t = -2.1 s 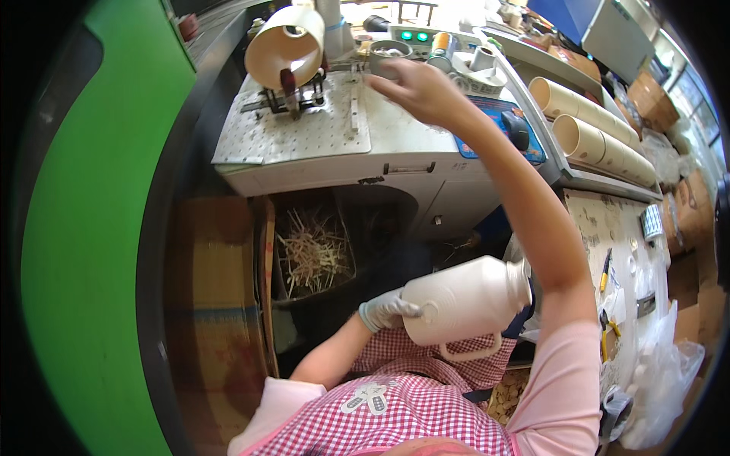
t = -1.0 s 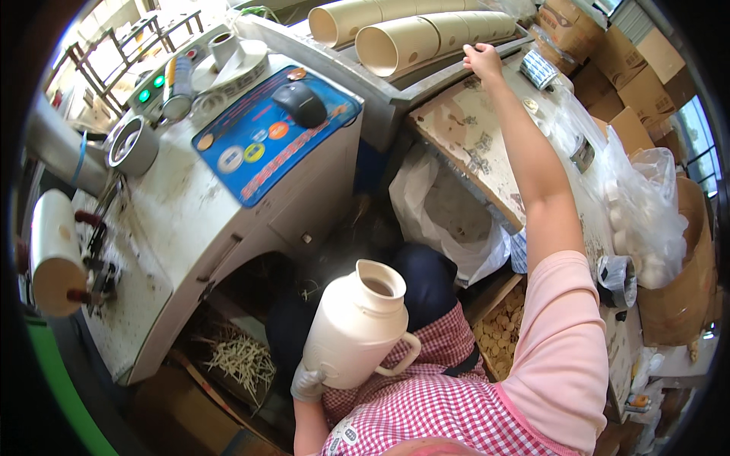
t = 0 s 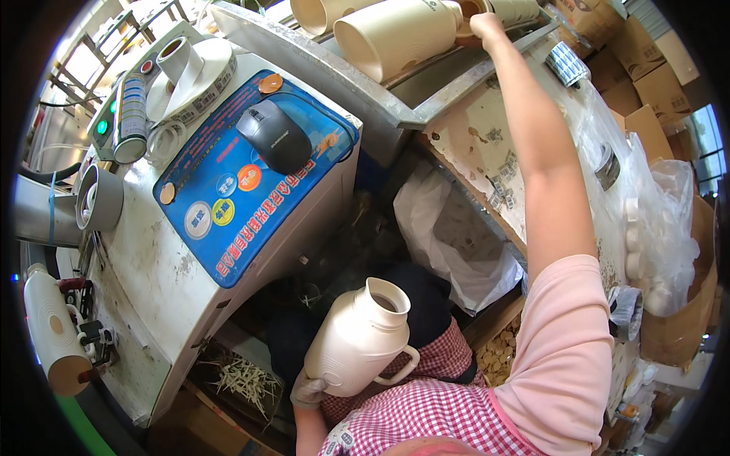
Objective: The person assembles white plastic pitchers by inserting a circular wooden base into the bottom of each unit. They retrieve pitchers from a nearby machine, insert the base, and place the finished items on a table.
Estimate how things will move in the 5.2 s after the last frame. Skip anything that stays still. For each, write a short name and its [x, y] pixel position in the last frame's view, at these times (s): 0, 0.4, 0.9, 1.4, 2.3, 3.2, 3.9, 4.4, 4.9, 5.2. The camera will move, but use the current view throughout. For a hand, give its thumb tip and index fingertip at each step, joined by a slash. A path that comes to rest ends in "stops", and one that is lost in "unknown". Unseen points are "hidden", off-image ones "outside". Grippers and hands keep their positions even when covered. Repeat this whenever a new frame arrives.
cream plastic pitcher: [358, 339] [357, 340] [357, 340] hidden hidden [339, 320] [322, 327] [340, 331] [366, 346] [372, 352]
cream plastic pitcher: [479, 16] [494, 15] [608, 108] [590, 110] stops
cream plastic pitcher: [513, 10] [513, 10] [513, 10] [513, 10] [583, 61] [602, 165] stops
cream plastic pitcher: hidden hidden hidden hidden hidden [497, 15] [572, 45] [617, 73] [638, 161] [636, 160]
right hand: [473, 21]/[468, 21] [525, 4]/outside [592, 117]/[599, 122] [551, 63]/[546, 81] [573, 66]/[564, 61] [526, 19]/[533, 26] [542, 16]/[537, 16] [596, 80]/[592, 71] [646, 153]/[631, 163] [415, 51]/[436, 30]

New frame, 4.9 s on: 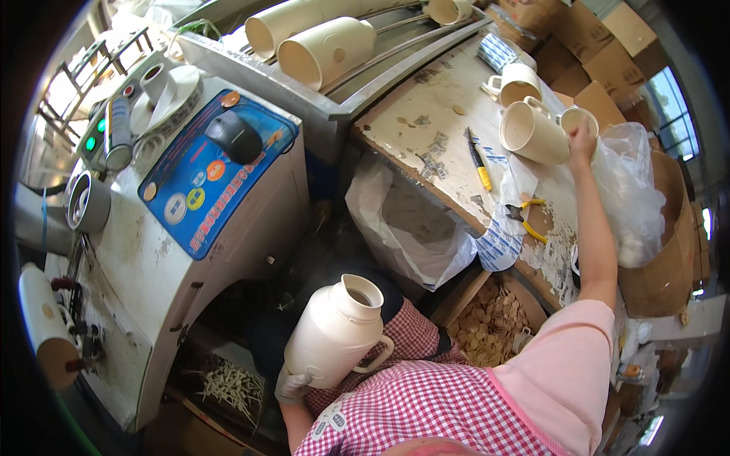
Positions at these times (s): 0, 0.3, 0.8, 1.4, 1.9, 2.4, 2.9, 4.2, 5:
cream plastic pitcher: [335, 332] [342, 338] [329, 336] [320, 341] [333, 314] [355, 350] hidden hidden [322, 346]
cream plastic pitcher: [48, 325] [48, 325] [48, 325] [48, 325] [48, 325] [54, 338] [210, 10] [413, 23] hidden
cream plastic pitcher: [326, 52] [326, 52] [366, 29] [428, 19] [405, 16] [405, 16] [405, 16] hidden hidden
left hand: [300, 374]/[308, 342] [307, 383]/[312, 351] [294, 373]/[299, 346] [287, 373]/[287, 352] [311, 360]/[309, 332] [335, 386]/[331, 351] unknown
right hand: [582, 114]/[569, 127] [341, 60]/[360, 41] [384, 3]/[387, 8] [441, 22]/[443, 29] [343, 13]/[336, 4] unknown

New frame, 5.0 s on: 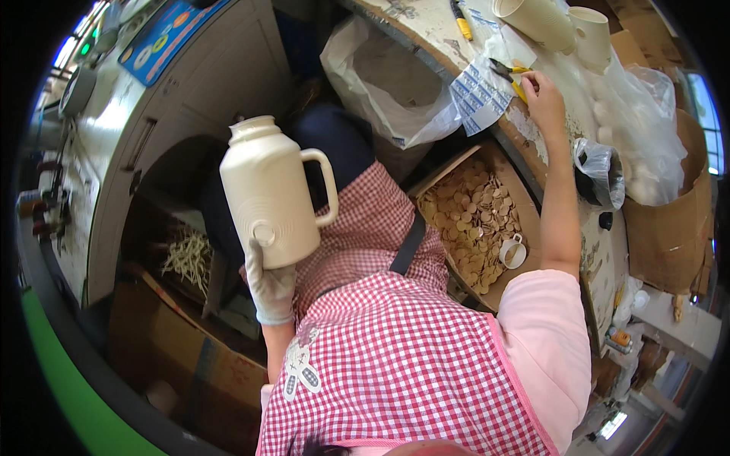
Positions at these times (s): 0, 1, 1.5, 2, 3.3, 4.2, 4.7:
cream plastic pitcher: [268, 194] [268, 191] [268, 188] [247, 195] [247, 191] [262, 176] [250, 191]
round wooden disc: hidden hidden hidden [277, 219] [262, 214] [253, 199] [250, 191]
yellow-handled knife: [460, 17] [460, 17] [460, 17] [460, 17] [460, 17] [461, 20] [286, 175]
left hand: [251, 250]/[255, 228] [255, 237]/[262, 217] [253, 233]/[259, 213] [266, 236]/[262, 216] [242, 226]/[243, 205] [248, 207]/[243, 189] [236, 216]/[249, 198]
right hand: [524, 75]/[525, 74] [463, 116]/[456, 120] [451, 182]/[454, 177] [283, 215]/[276, 208] [264, 212]/[294, 183] [451, 9]/[460, 7] [300, 186]/[279, 173]

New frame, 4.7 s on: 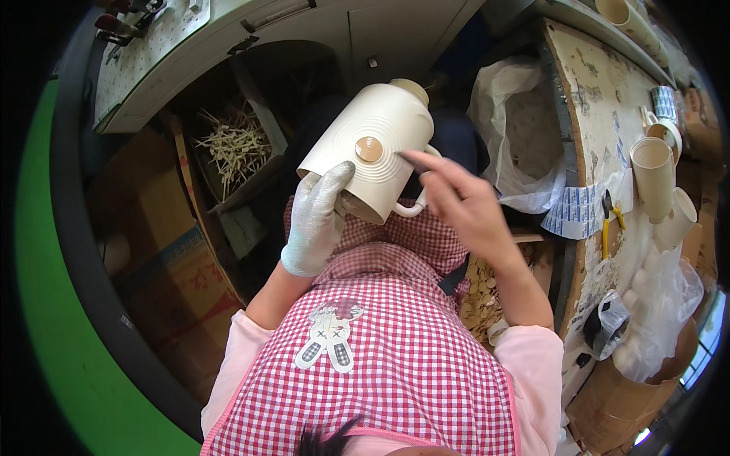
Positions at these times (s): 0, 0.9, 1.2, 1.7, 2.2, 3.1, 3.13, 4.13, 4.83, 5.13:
cream plastic pitcher: [368, 148] [369, 138] [370, 137] [408, 153] [259, 119] hidden hidden hidden hidden hidden
cream plastic pitcher: hidden hidden hidden hidden hidden hidden hidden hidden [205, 267] [341, 262]
round wooden disc: [368, 148] [387, 151] [379, 149] [356, 183] [282, 171] hidden hidden hidden hidden hidden
yellow-handled knife: [424, 168] [402, 186] [394, 193] [500, 190] [513, 231] [518, 255] [520, 254] [343, 245] [342, 215] [417, 234]
cross-shaped plastic sprue: hidden hidden hidden hidden hidden hidden hidden hidden [138, 294] [167, 272]
left hand: [343, 162]/[359, 151] [377, 170]/[381, 161] [364, 168]/[373, 157] [355, 182]/[357, 163] [240, 166]/[229, 118] unknown
right hand: [423, 183]/[409, 154] [424, 203]/[388, 154] [403, 195]/[398, 160] [493, 153]/[499, 117] [539, 198]/[529, 196] [511, 252]/[521, 243] [513, 251]/[523, 244] [362, 226]/[356, 217] [376, 185]/[362, 173] [424, 208]/[405, 199]

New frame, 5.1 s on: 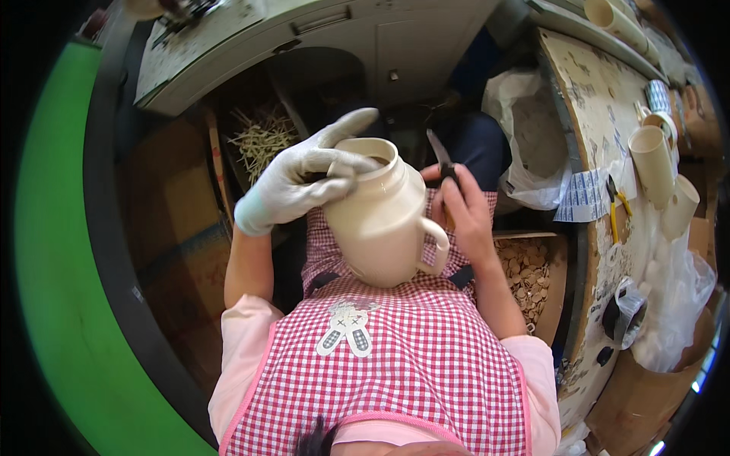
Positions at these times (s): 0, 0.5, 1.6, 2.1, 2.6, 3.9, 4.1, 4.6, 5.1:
cream plastic pitcher: [376, 214] [341, 135] [323, 183] [331, 227] [236, 167] [327, 141] [317, 147] [309, 154] [316, 156]
yellow-handled knife: [447, 173] [475, 147] [405, 234] [382, 193] [604, 120] [609, 147] stops
cross-shaped plastic sprue: [198, 227] [334, 147] [369, 233] [359, 196] [201, 154] hidden hidden hidden hidden
left hand: [343, 195]/[362, 169] [361, 188]/[335, 163] [364, 233]/[357, 214] [356, 233]/[366, 205] [226, 153]/[210, 131] [362, 183]/[323, 112] [365, 195]/[333, 127] [359, 203]/[331, 137] [362, 204]/[332, 137]
right hand: [447, 180]/[430, 174] [474, 164]/[458, 160] [377, 221]/[388, 248] [389, 209]/[403, 200] [586, 127]/[590, 125] [370, 180]/[344, 164] [357, 191]/[347, 176] [351, 189]/[345, 179] [354, 188]/[351, 181]

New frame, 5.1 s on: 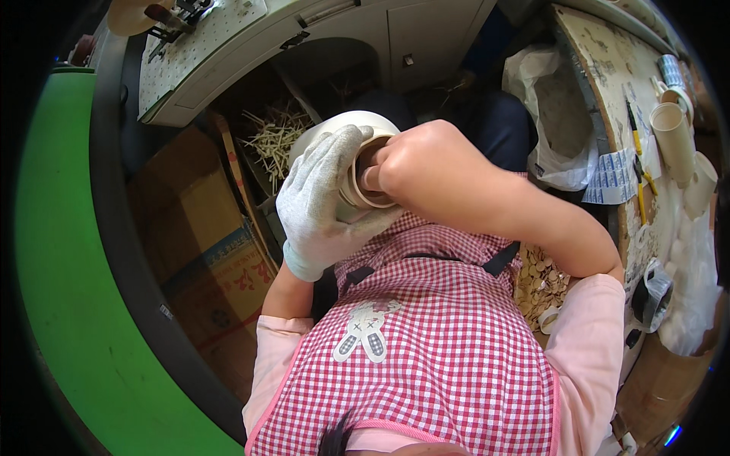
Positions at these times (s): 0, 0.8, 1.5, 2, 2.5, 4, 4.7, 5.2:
cream plastic pitcher: [137, 15] [137, 15] outside outside hidden hidden hidden hidden
cream plastic pitcher: [348, 157] [385, 119] [347, 143] [338, 135] [376, 121] [415, 130] [397, 126] [395, 125]
left hand: [400, 204]/[365, 136] [318, 161]/[279, 137] [311, 190]/[319, 156] [292, 177]/[311, 157] [332, 155]/[343, 143] [370, 161]/[383, 145] [358, 155]/[364, 140] [353, 154]/[361, 140]
right hand: [391, 187]/[386, 180] [463, 55]/[453, 74] outside unknown

